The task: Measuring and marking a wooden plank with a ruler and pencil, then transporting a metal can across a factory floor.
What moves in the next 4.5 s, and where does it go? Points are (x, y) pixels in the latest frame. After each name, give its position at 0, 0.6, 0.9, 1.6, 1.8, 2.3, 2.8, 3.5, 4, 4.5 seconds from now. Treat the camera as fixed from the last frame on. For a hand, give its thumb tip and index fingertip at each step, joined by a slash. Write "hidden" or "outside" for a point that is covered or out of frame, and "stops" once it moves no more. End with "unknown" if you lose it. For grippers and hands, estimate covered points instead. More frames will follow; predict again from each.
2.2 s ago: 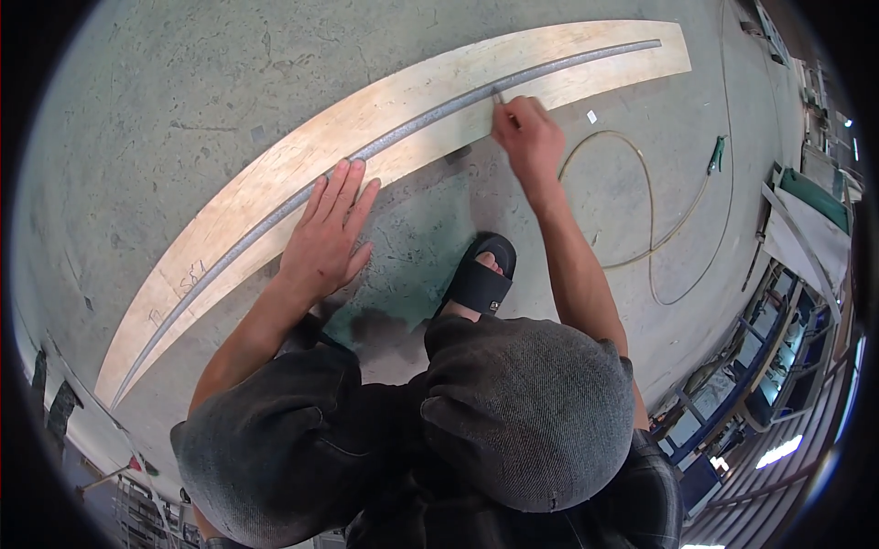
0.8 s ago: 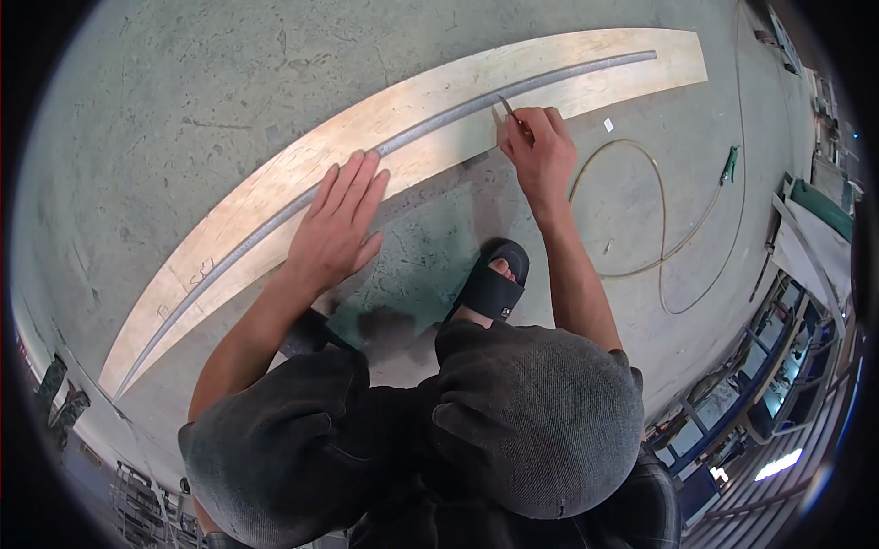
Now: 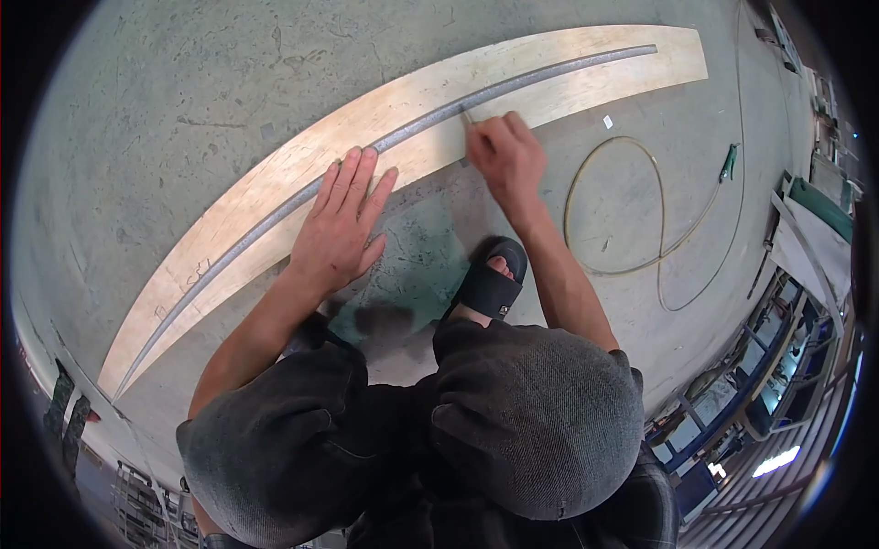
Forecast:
long flexible grey-brown edging strip: hidden hidden hidden hidden hidden (374, 147) (369, 151) (323, 172) hidden hidden
small blade tool with pale yellow handle: (470, 122) (455, 133) (462, 132) (509, 108) (490, 115) (524, 99) (530, 101) (505, 97) (481, 106) (449, 126)
right hand: (487, 123)/(492, 129) (473, 131)/(480, 139) (482, 129)/(488, 135) (519, 110)/(522, 117) (510, 115)/(515, 120) (523, 106)/(526, 114) (522, 107)/(530, 114) (496, 106)/(501, 113) (473, 115)/(482, 122) (468, 122)/(474, 131)

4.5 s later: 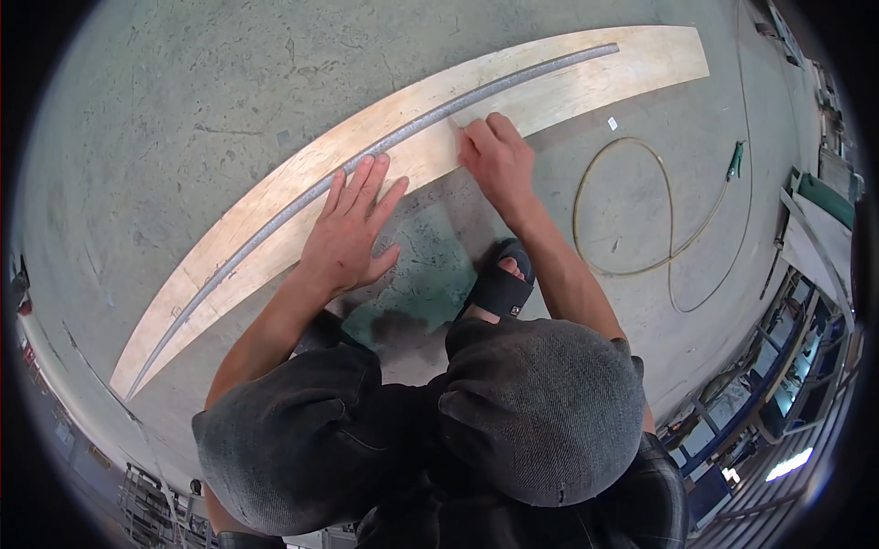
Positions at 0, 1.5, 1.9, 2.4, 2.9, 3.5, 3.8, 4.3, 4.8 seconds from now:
long flexible grey-brown edging strip: hidden hidden (334, 176) (331, 177) (321, 189) (311, 203) (313, 210) (314, 211) hidden
small blade tool with pale yellow handle: (459, 130) (509, 101) (497, 105) (493, 108) (528, 93) (512, 133) (468, 134) (511, 116) (447, 147)
right hand: (477, 127)/(483, 135) (520, 101)/(523, 108) (508, 110)/(515, 117) (511, 108)/(516, 114) (517, 103)/(522, 110) (507, 139)/(517, 145) (478, 134)/(487, 141) (506, 124)/(512, 133) (457, 154)/(466, 161)

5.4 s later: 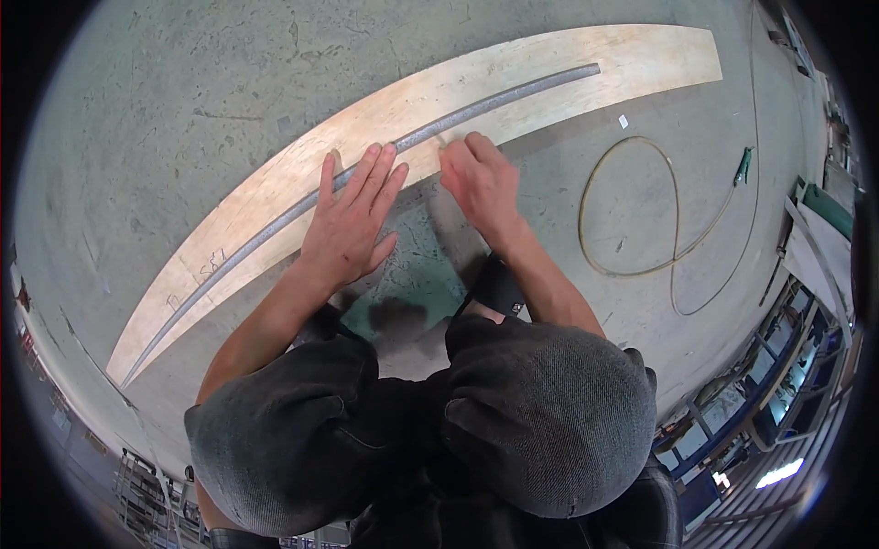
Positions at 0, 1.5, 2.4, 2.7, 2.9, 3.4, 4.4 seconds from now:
small blade tool with pale yellow handle: (444, 145) (539, 106) (550, 98) (553, 104) (549, 106) (547, 102) (542, 95)
right hand: (461, 153)/(470, 158) (529, 117)/(534, 124) (547, 109)/(555, 116) (552, 115)/(555, 119) (540, 121)/(547, 125) (456, 156)/(460, 150) (531, 105)/(539, 114)

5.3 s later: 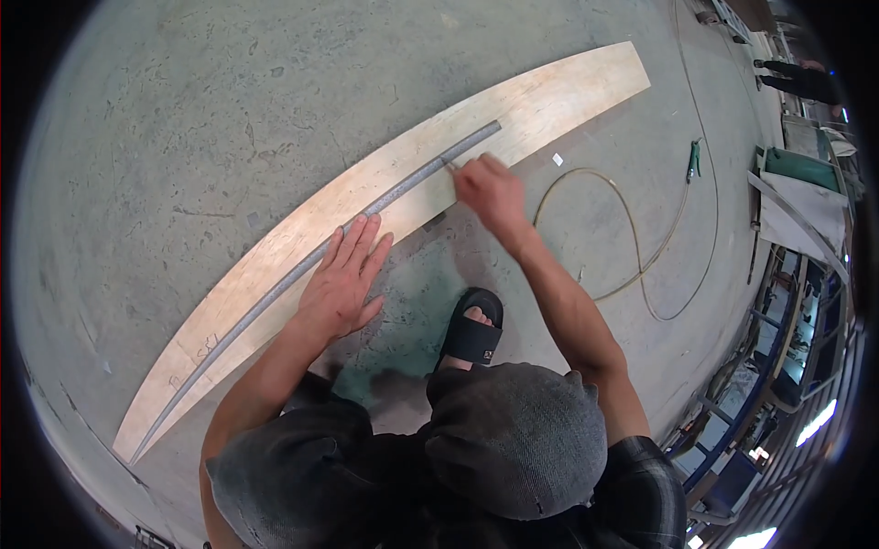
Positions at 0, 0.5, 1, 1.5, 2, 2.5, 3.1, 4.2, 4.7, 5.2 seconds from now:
small blade tool with pale yellow handle: (452, 169) (519, 135) (504, 141) (510, 134) (503, 139) (501, 139) (474, 163) hidden hidden hidden
right hand: (467, 168)/(474, 175) (516, 139)/(523, 149) (508, 144)/(516, 150) (504, 147)/(512, 152) (506, 144)/(517, 151) (501, 145)/(511, 154) (475, 174)/(480, 176) (642, 314)/(655, 309) unknown

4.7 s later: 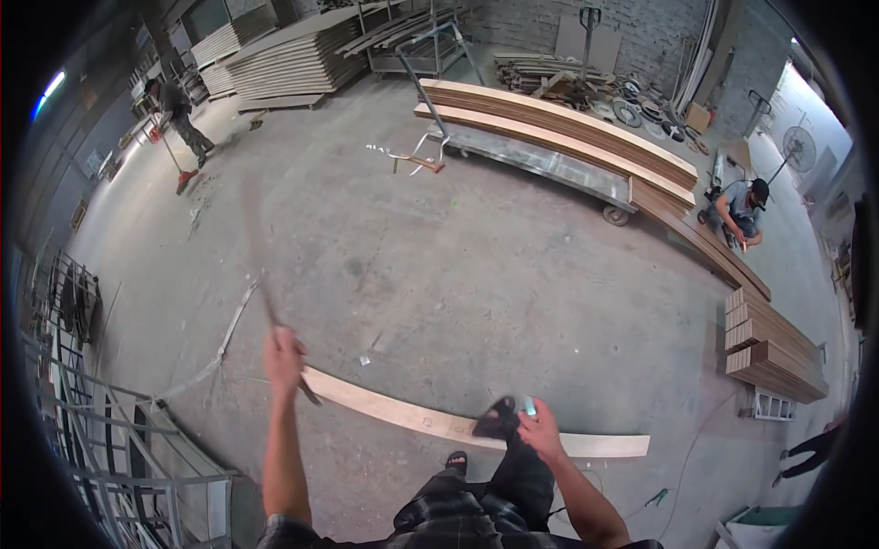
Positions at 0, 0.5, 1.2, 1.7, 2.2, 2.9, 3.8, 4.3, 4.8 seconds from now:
long flexible grey-brown edging strip: (271, 313) (391, 320) (368, 321) (339, 306) (308, 241) (339, 152) (514, 178) (512, 204) (510, 202)
small blade tool with pale yellow handle: (529, 408) (513, 274) (562, 243) (457, 168) (432, 160) hidden hidden hidden hidden
left hand: (283, 326)/(292, 337) (388, 333)/(381, 340) (389, 293)/(387, 302) (349, 262)/(343, 270) (331, 190)/(312, 199) (333, 143)/(332, 142) (415, 101)/(420, 98) (469, 94)/(471, 97) (475, 89)/(481, 87)
right hand: (516, 418)/(526, 398) (511, 290)/(510, 274) (554, 245)/(562, 250) (459, 169)/(461, 168) (432, 161)/(435, 161) (367, 138)/(368, 133) (593, 59)/(599, 56) (567, 85)/(595, 60) (507, 103)/(511, 102)

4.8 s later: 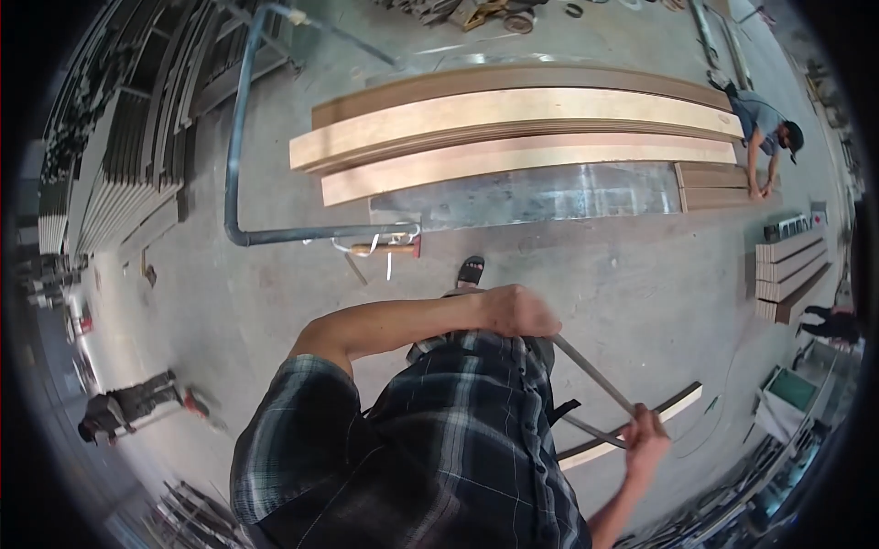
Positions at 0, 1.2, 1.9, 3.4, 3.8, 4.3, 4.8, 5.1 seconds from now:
long flexible grey-brown edging strip: (599, 380) (604, 221) (603, 190) hidden hidden hidden hidden hidden
left hand: (541, 331)/(554, 325) (483, 223)/(467, 217) (480, 295)/(484, 312) (751, 289)/(736, 294) (766, 314)/(753, 316) (775, 335)/(765, 344) (788, 338)/(777, 335) (795, 344)/(786, 343)
right hand: (637, 425)/(639, 405) (790, 226)/(786, 217) (540, 269)/(536, 261) (667, 386)/(664, 383) (710, 376)/(706, 370) (747, 396)/(743, 396) (751, 397)/(748, 395) (761, 396)/(760, 395)

